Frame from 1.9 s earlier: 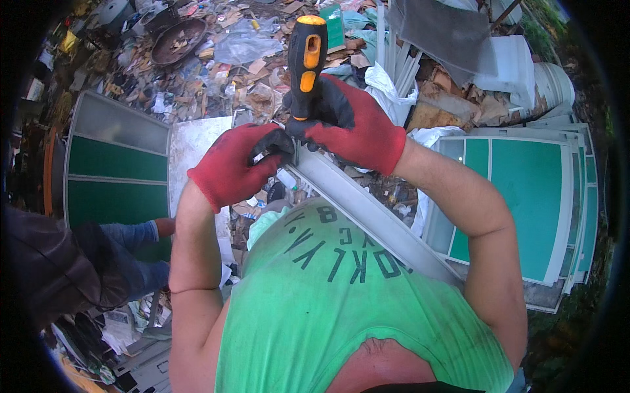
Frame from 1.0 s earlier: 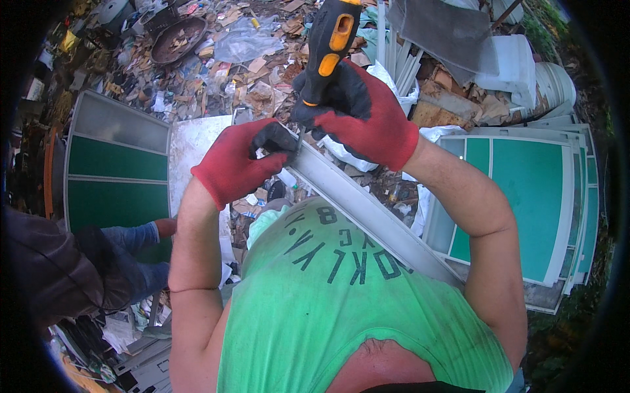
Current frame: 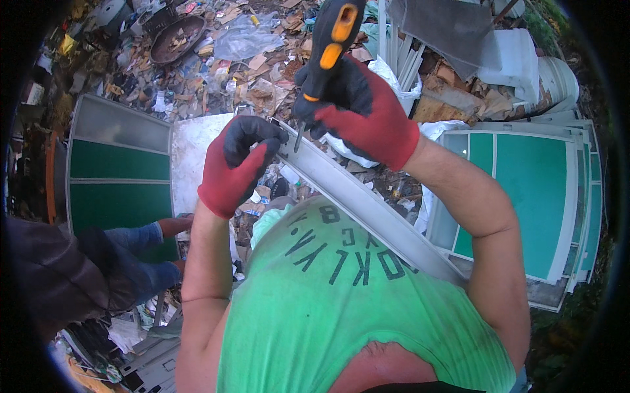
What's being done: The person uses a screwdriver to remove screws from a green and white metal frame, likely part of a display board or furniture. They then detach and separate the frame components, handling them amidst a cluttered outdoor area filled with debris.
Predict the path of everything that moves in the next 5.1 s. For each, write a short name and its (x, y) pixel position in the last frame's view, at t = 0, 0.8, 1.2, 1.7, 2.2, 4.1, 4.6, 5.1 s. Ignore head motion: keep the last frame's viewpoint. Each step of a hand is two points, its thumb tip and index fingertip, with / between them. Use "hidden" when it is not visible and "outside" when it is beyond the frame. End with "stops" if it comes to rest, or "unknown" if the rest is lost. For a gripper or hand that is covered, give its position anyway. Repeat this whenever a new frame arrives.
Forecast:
black and orange screwdriver: (327, 64) (337, 56) (346, 44) (362, 45) (395, 94) (431, 199) (425, 204) (424, 104)
green panel with aluminium frame: (371, 211) (371, 209) (369, 209) (461, 305) stops
small metal corner bracket: (283, 140) (282, 131) (275, 127) hidden hidden hidden hidden hidden
left hand: (271, 148)/(272, 133) (262, 147)/(268, 128) (261, 149)/(263, 135) (270, 157)/(273, 142) (335, 132)/(345, 104) (425, 217)/(414, 200) (428, 216)/(415, 198) (447, 70)/(444, 60)
right hand: (313, 113)/(310, 71) (320, 101)/(314, 59) (325, 88)/(320, 38) (335, 82)/(328, 38) (407, 88)/(337, 95) (381, 348)/(378, 354) (371, 295)/(368, 295) unknown

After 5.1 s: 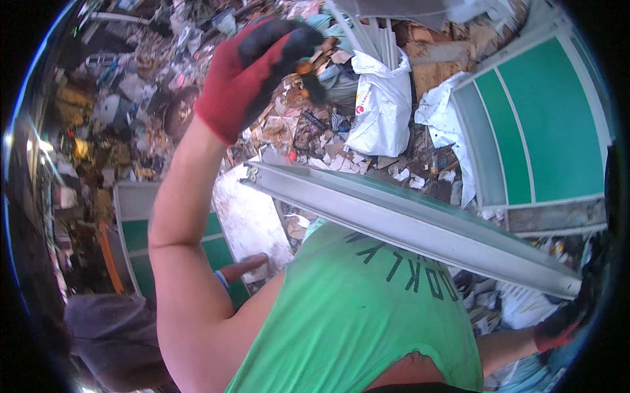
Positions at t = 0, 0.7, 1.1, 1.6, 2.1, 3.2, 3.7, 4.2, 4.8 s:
black and orange screwdriver: (310, 79) (478, 184) (504, 221) (450, 193) (538, 152) hidden hidden hidden hidden
green panel with aluminium frame: (413, 221) (413, 221) (412, 219) (367, 164) (441, 150) (572, 197) (510, 239) (496, 262) (499, 268)
left hand: (298, 45)/(310, 35) (436, 159)/(454, 122) (262, 184)/(271, 166) (302, 160)/(305, 146) (303, 109)/(302, 91) (581, 200)/(586, 138) (406, 191)/(421, 154) (418, 206)/(432, 185) (421, 210)/(436, 190)

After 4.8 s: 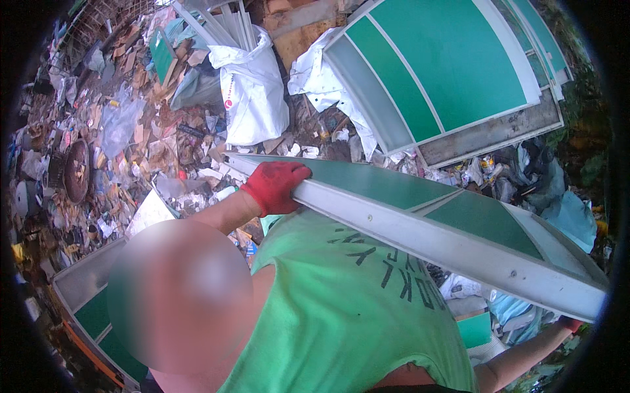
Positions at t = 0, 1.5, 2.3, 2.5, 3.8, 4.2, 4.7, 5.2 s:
black and orange screwdriver: hidden hidden (384, 255) (384, 254) (500, 218) (499, 220) (498, 215) (486, 220)
green panel with aluminium frame: (423, 218) (327, 170) (347, 179) (358, 182) (418, 207) (417, 201) (416, 196) (375, 180)
left hand: (298, 201)/(307, 174) (229, 173)/(231, 155) (258, 191)/(262, 168) (272, 187)/(281, 157) (459, 206)/(461, 203) (460, 203)/(463, 200) (460, 197)/(464, 196) (452, 214)/(457, 205)
right hand: (581, 286)/(588, 280) (442, 192)/(441, 186) (397, 240)/(394, 238) (386, 252)/(389, 245) (494, 220)/(507, 211) (493, 221)/(506, 212) (493, 218)/(505, 210) (480, 229)/(492, 215)

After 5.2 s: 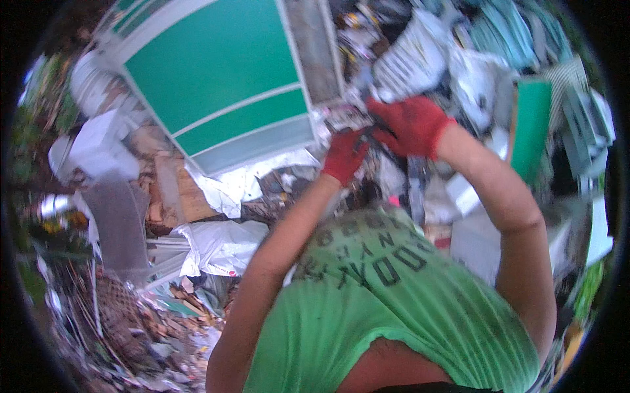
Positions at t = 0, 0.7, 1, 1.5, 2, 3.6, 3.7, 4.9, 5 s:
black and orange screwdriver: (377, 122) (382, 126) (380, 121) (393, 121) (385, 124) (373, 119) (373, 118) (381, 126) (390, 126)
green panel with aluminium frame: (301, 232) (275, 266) (276, 254) (278, 248) (278, 238) (333, 207) (333, 207) (343, 215) (345, 216)
left hand: (368, 146)/(361, 130) (377, 139)/(376, 124) (381, 139)/(377, 124) (378, 141)/(377, 127) (379, 141)/(376, 126) (358, 144)/(355, 131) (359, 144)/(356, 131) (371, 163)/(378, 150) (374, 166)/(379, 149)
right hand: (383, 139)/(375, 106) (402, 137)/(383, 118) (396, 148)/(376, 124) (409, 134)/(396, 114) (401, 146)/(382, 123) (365, 144)/(368, 127) (365, 143)/(368, 127) (383, 158)/(378, 154) (390, 157)/(386, 153)

